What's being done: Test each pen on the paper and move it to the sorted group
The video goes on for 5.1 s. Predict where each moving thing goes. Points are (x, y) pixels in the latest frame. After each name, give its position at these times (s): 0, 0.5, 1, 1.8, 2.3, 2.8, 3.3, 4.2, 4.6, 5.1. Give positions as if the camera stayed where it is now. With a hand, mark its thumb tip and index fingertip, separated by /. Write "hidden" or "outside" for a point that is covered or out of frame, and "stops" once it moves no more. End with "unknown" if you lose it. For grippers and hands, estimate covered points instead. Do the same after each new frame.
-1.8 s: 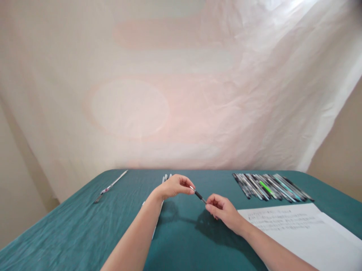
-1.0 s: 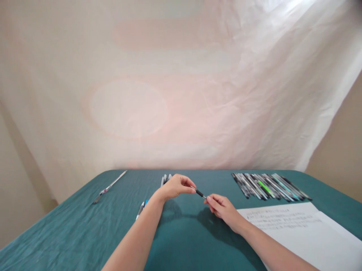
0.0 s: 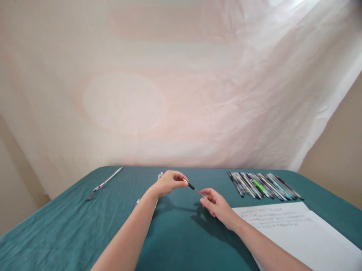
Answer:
clear pen with black grip: (200, 193) (201, 192) (200, 192) (215, 183) (260, 191) (292, 215) (278, 223) (280, 226) stops
left hand: (187, 185)/(187, 183) (187, 184)/(187, 182) (187, 184)/(187, 182) (200, 186)/(199, 185) (250, 244)/(247, 225) outside/(261, 245) stops
right hand: (202, 198)/(201, 196) (204, 196)/(205, 199) (204, 197)/(206, 202) (218, 182)/(214, 180) (250, 188)/(253, 192) (272, 211)/(270, 212) (261, 222)/(264, 229) (262, 225)/(266, 232) stops

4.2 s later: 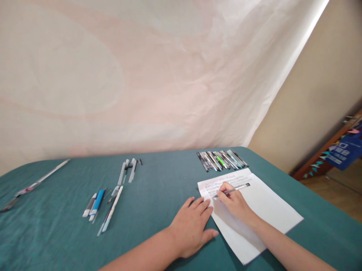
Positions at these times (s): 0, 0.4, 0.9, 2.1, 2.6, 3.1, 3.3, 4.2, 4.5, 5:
clear pen with black grip: (231, 190) (232, 190) (231, 190) (233, 189) (226, 195) (173, 209) (176, 207) (188, 186) (187, 187) (184, 189)
pen cap with black clip: (141, 161) (141, 161) (141, 161) (141, 161) (141, 161) (143, 164) (144, 165) (162, 183) (160, 185) (160, 189)
right hand: (219, 193)/(221, 197) (219, 192)/(221, 196) (219, 192)/(221, 197) (220, 191)/(223, 196) (212, 196)/(211, 197) (170, 209)/(165, 201) (175, 203)/(168, 201) (191, 183)/(189, 186) (189, 183)/(187, 187) (187, 184)/(183, 189)

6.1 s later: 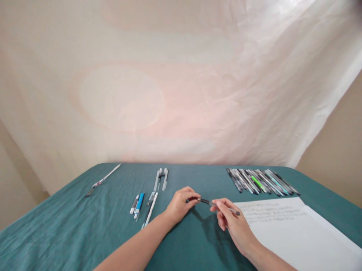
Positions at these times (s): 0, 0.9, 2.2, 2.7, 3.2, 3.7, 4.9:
clear pen with black grip: (217, 205) (221, 182) (231, 182) stops
pen cap with black clip: (192, 199) (208, 171) (225, 172) stops
frosted pen barrel: (165, 182) (165, 182) (165, 182) (165, 182) (173, 183) (183, 185) (177, 180)
thin pen refill: hidden hidden hidden hidden hidden (186, 181) (199, 191)
left hand: (198, 200)/(203, 198) (186, 188)/(185, 179) (188, 191)/(191, 188) (184, 188)/(186, 184) (169, 180)/(167, 176) (181, 191)/(182, 192) (179, 177)/(183, 180)
right hand: (220, 202)/(214, 205) (231, 189)/(232, 192) (206, 202)/(208, 204) (194, 212)/(198, 217) (194, 213)/(200, 221) (197, 208)/(201, 219) (203, 198)/(199, 201)

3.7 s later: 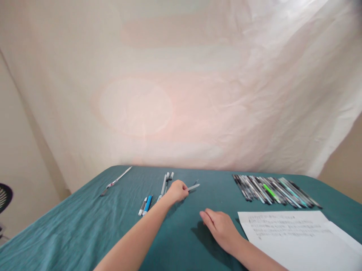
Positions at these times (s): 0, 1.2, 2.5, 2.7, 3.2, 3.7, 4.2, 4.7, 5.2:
frosted pen barrel: (189, 189) (183, 184) (201, 196) (201, 197) (195, 193) (191, 194) (190, 193) (189, 192) (194, 194)
thin pen refill: (192, 185) (205, 197) (214, 207) (217, 206) hidden hidden hidden hidden hidden
black pen end plug: (170, 179) (170, 179) (170, 179) (170, 179) (170, 179) (170, 179) (180, 184) (192, 190) (209, 197)
left hand: (188, 195)/(189, 196) (186, 181)/(189, 184) (208, 196)/(210, 204) (205, 195)/(209, 201) (198, 191)/(202, 194) stops
right hand: (202, 214)/(207, 226) (209, 203)/(205, 207) (221, 194)/(213, 202) (226, 193)/(214, 202) (222, 195)/(211, 204) (184, 182)/(184, 183) unknown

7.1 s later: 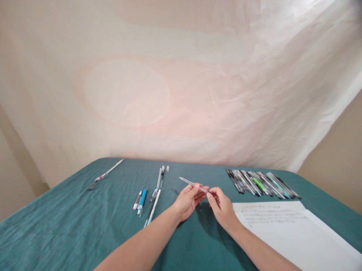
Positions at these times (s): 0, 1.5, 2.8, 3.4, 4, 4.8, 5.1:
frosted pen barrel: (194, 184) (194, 185) (195, 185) (198, 185) (242, 178) (279, 220) (280, 221)
black pen end plug: (210, 192) hidden hidden hidden (249, 183) (305, 219) (304, 220)
left hand: (199, 185)/(201, 187) (199, 185)/(201, 188) (200, 185)/(203, 187) (199, 184)/(203, 187) (235, 226)/(241, 227) (259, 266)/(256, 235) (257, 265)/(254, 235)
right hand: (209, 195)/(208, 196) (210, 194)/(208, 199) (210, 195)/(209, 201) (212, 194)/(209, 202) (237, 179)/(232, 172) (264, 219)/(265, 223) (265, 220)/(267, 227)

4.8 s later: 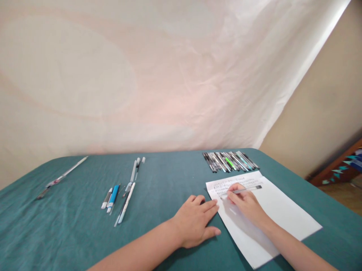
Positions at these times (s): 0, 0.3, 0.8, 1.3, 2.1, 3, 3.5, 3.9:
frosted pen barrel: (240, 191) (242, 192) (241, 192) (241, 192) (244, 192) (208, 220) (210, 217) (207, 218)
black pen end plug: (259, 187) (258, 187) (258, 187) (258, 187) (262, 190) (230, 233) (230, 228) (227, 231)
translucent pen cap: (143, 160) (143, 160) (143, 160) (143, 160) (143, 160) hidden hidden (176, 175)
left hand: (222, 234)/(222, 208) (221, 233)/(221, 208) (221, 232)/(221, 209) (221, 232)/(221, 208) (212, 219)/(209, 202) (149, 159)/(149, 160) (150, 160)/(152, 161) (180, 172)/(181, 170)
right hand: (230, 193)/(230, 196) (231, 194)/(233, 198) (230, 194)/(232, 198) (231, 194)/(232, 198) (231, 193)/(232, 197) (200, 219)/(192, 216) stops

